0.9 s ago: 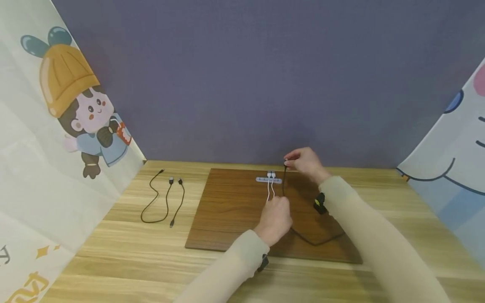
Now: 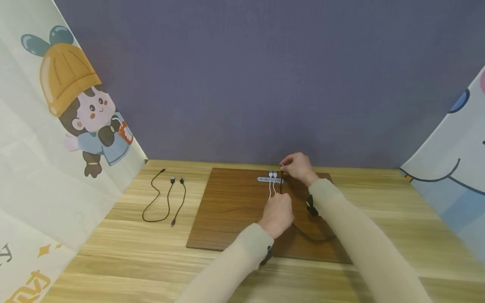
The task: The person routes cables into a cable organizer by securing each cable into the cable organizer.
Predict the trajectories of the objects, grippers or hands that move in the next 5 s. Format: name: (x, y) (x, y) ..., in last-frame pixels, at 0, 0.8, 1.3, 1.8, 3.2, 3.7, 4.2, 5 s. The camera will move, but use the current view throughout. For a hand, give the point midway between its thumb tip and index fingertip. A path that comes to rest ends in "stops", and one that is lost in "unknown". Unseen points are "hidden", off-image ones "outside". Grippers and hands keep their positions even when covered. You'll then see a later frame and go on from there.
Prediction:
left hand: (290, 212) (291, 209) (292, 210) (293, 210) (293, 214) (290, 218) (270, 212) (232, 197)
right hand: (284, 167) (282, 170) (282, 171) (283, 172) (284, 177) (285, 177) (285, 177) (286, 184)

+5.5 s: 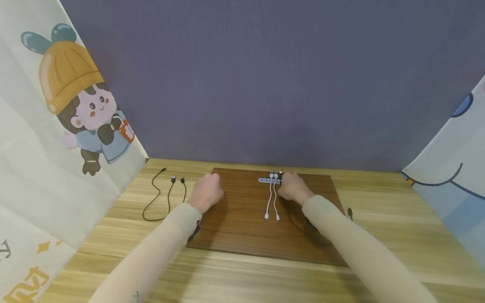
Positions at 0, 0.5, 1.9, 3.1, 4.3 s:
short black cable: (185, 194) (185, 194) hidden (198, 195) (207, 196)
left hand: (217, 191) (210, 184) (191, 177) (198, 180) (222, 176)

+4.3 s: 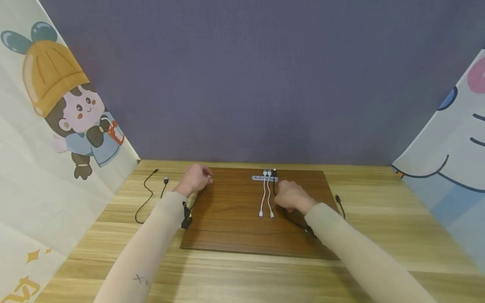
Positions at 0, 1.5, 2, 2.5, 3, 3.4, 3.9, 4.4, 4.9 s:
short black cable: (195, 201) (235, 201) (243, 193) (248, 185) (252, 183) (255, 185) (258, 187) stops
left hand: (212, 179) (250, 168) (252, 164) (255, 152) (256, 149) (260, 154) (262, 160) (264, 165) (263, 168)
right hand: (283, 202) (244, 201) (243, 201) (248, 206) (253, 208) (256, 211) (257, 212) (259, 215) (259, 217)

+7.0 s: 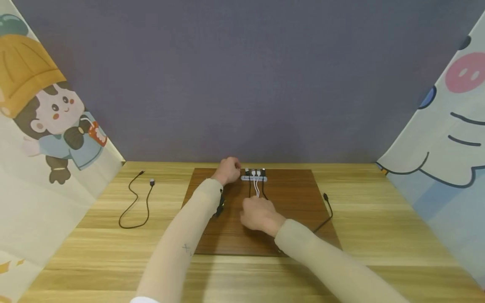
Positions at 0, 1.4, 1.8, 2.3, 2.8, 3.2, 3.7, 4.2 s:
long black cable: (120, 226) (120, 226) (120, 226) (120, 226) (120, 226) (130, 187) (146, 231) (156, 229)
left hand: (241, 168) (197, 168) (181, 170) (167, 175) (158, 177) (157, 180) (161, 186) (178, 178)
right hand: (246, 217) (259, 215) (258, 218) (259, 219) (259, 219) (257, 219) stops

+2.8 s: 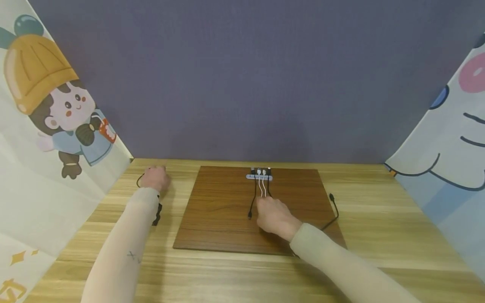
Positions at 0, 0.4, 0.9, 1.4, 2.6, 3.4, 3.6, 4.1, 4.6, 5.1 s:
long black cable: (138, 183) (138, 183) (153, 227) (163, 224) (190, 217) (208, 217) (210, 217) (217, 215) (223, 213) (225, 213)
left hand: (165, 174) (164, 178) (168, 183) (184, 175) (220, 165) (238, 158) (241, 157) (245, 153) (250, 152) (253, 158)
right hand: (263, 218) (262, 217) (263, 216) (262, 214) (246, 212) (231, 210) (233, 208) (245, 206) stops

